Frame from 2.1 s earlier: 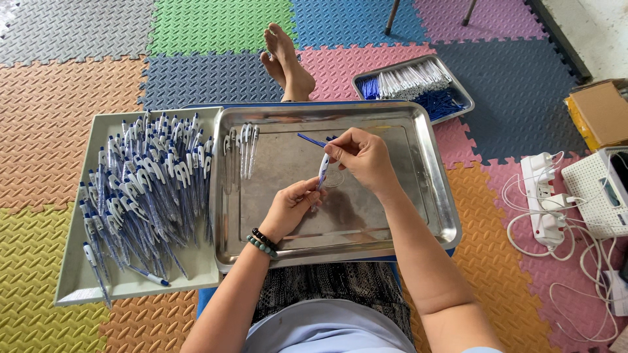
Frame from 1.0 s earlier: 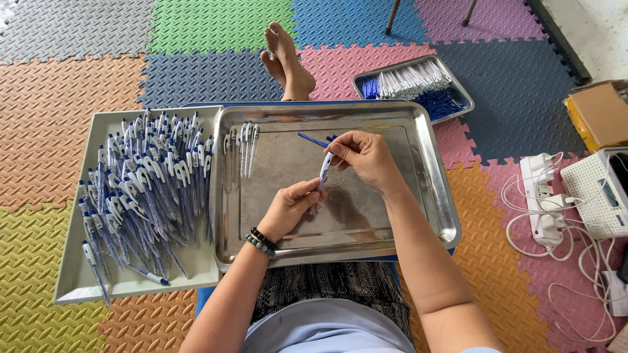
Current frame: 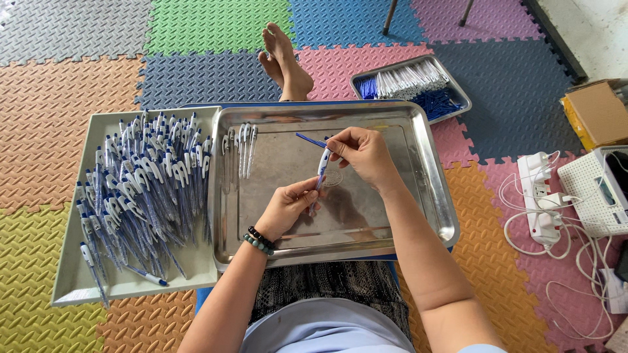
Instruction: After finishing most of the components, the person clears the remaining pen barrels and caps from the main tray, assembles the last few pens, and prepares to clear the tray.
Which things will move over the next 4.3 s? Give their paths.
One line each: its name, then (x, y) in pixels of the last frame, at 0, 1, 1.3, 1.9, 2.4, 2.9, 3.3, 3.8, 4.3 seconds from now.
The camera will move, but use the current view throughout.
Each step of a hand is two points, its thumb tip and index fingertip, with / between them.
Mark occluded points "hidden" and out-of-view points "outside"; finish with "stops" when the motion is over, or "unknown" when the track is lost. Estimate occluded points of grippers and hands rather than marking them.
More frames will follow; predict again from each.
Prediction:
clear pen with white clip: (320, 177) (316, 175) (315, 174) (111, 194) hidden hidden hidden hidden hidden
clear pen with white clip: (251, 151) (251, 151) (251, 151) (251, 151) (251, 151) (251, 151) (255, 144) (322, 175) (319, 176)
left hand: (317, 194)/(322, 178) (314, 191)/(316, 174) (314, 190)/(314, 173) (133, 210)/(112, 195) (139, 200)/(117, 192) (249, 160)/(246, 159) (247, 159)/(248, 156) (318, 188)/(322, 172) (318, 188)/(321, 173)
right hand: (327, 143)/(330, 144) (318, 161)/(322, 142) (316, 167)/(323, 133) (419, 157)/(419, 158) (424, 175)/(420, 168) (389, 181)/(384, 176) (371, 171)/(371, 166) (337, 153)/(343, 148) (328, 157)/(329, 154)

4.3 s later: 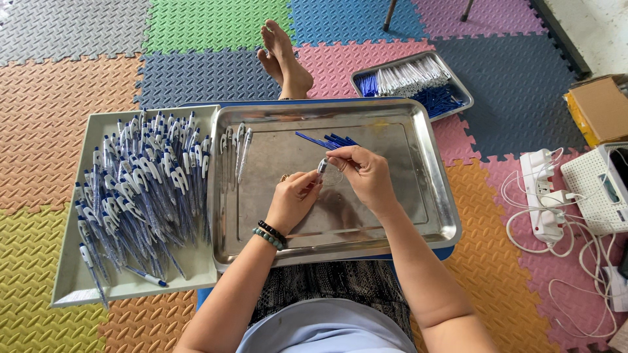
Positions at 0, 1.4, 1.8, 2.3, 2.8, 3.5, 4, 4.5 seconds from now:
clear pen with white clip: (318, 176) (304, 170) (306, 171) (305, 169) (304, 167) (311, 173) stops
blue ink refill: hidden (333, 125) (325, 129) (308, 144) hidden hidden hidden hidden
blue pen plunger cap: hidden hidden hidden hidden (349, 156) (332, 124) (324, 131) (321, 134)
left hand: (318, 187)/(321, 172) (307, 177)/(304, 164) (309, 178)/(307, 165) (309, 177)/(306, 163) (306, 172)/(305, 162) (313, 178)/(312, 168) stops
right hand: (328, 156)/(328, 153) (344, 95)/(347, 99) (335, 99)/(339, 102) (307, 136)/(309, 137) (351, 163)/(353, 159) (329, 128)/(336, 113) (322, 133)/(327, 122) (320, 137)/(321, 126)

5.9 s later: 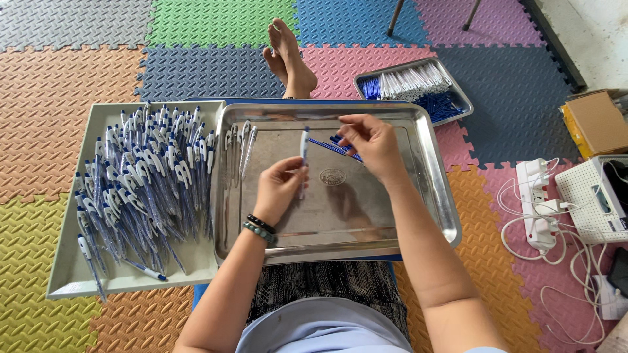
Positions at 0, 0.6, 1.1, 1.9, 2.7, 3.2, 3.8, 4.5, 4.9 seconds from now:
clear pen with white clip: (303, 163) (102, 209) hidden hidden hidden hidden hidden hidden hidden
clear pen with white clip: (248, 152) (248, 152) (248, 152) (317, 167) (317, 175) (310, 171) (310, 171) (318, 175) (318, 175)
blue ink refill: hidden hidden hidden hidden hidden (345, 154) (349, 143) (345, 132) (330, 151)
left hand: (307, 172)/(304, 162) (118, 208)/(101, 197) (184, 152)/(179, 147) (321, 174)/(316, 154) (321, 181)/(318, 163) (313, 172)/(309, 156) (309, 170)/(309, 154) (320, 176)/(321, 163) (319, 177)/(321, 164)
right hand: (341, 127)/(341, 120) (363, 164)/(365, 167) (364, 160)/(362, 153) (354, 140)/(360, 129) (327, 153)/(328, 150) (347, 160)/(348, 158) (352, 132)/(356, 134) (348, 122)/(350, 110) (332, 146)/(332, 142)

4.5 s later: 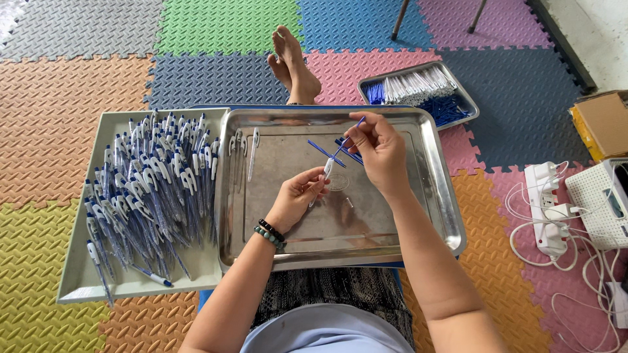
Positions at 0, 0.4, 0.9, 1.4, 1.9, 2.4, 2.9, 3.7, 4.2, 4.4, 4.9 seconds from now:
clear pen with white clip: (322, 180) (322, 181) (314, 178) (320, 182) (322, 181) (323, 180) (320, 180) (323, 182) (322, 180) (291, 169) (118, 211)
blue ink refill: (348, 137) (333, 156) hidden hidden hidden hidden hidden hidden hidden hidden hidden
blue pen plunger cap: hidden hidden (376, 164) (341, 134) (342, 137) (336, 147) (330, 150) (332, 153) (334, 151) (305, 142) hidden
left hand: (324, 181)/(325, 168) (323, 183)/(325, 169) (317, 178)/(316, 162) (325, 185)/(325, 168) (325, 185)/(326, 169) (324, 186)/(325, 169) (323, 182)/(325, 167) (326, 185)/(329, 169) (328, 185)/(328, 168) (296, 176)/(293, 158) (132, 215)/(115, 205)
right hand: (351, 128)/(353, 115) (335, 151)/(335, 147) (381, 169)/(381, 167) (343, 142)/(349, 125) (334, 141)/(341, 125) (332, 143)/(336, 138) (330, 148)/(330, 147) (330, 151)/(330, 152) (334, 150)/(333, 145) (347, 151)/(347, 144) (357, 192)/(358, 192)

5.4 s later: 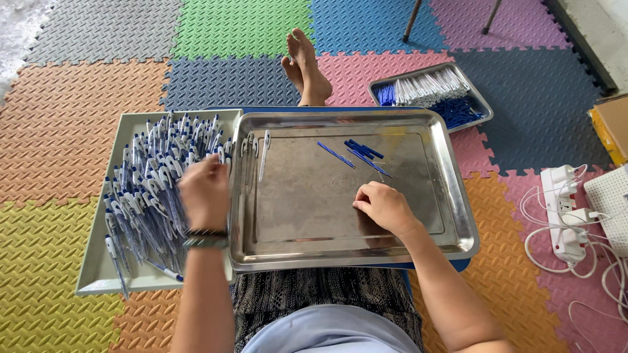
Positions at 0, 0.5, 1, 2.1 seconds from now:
clear pen with white clip: (264, 155) (270, 149) (342, 182) (321, 172)
small metal spring: (354, 205) (372, 180) (360, 152) hidden
left hand: (224, 168)/(218, 159) (262, 168)/(262, 165) (337, 192)/(340, 180) (322, 187)/(322, 169)
right hand: (356, 205)/(359, 202) (372, 185)/(371, 180) (363, 151)/(368, 146) (369, 162)/(370, 160)

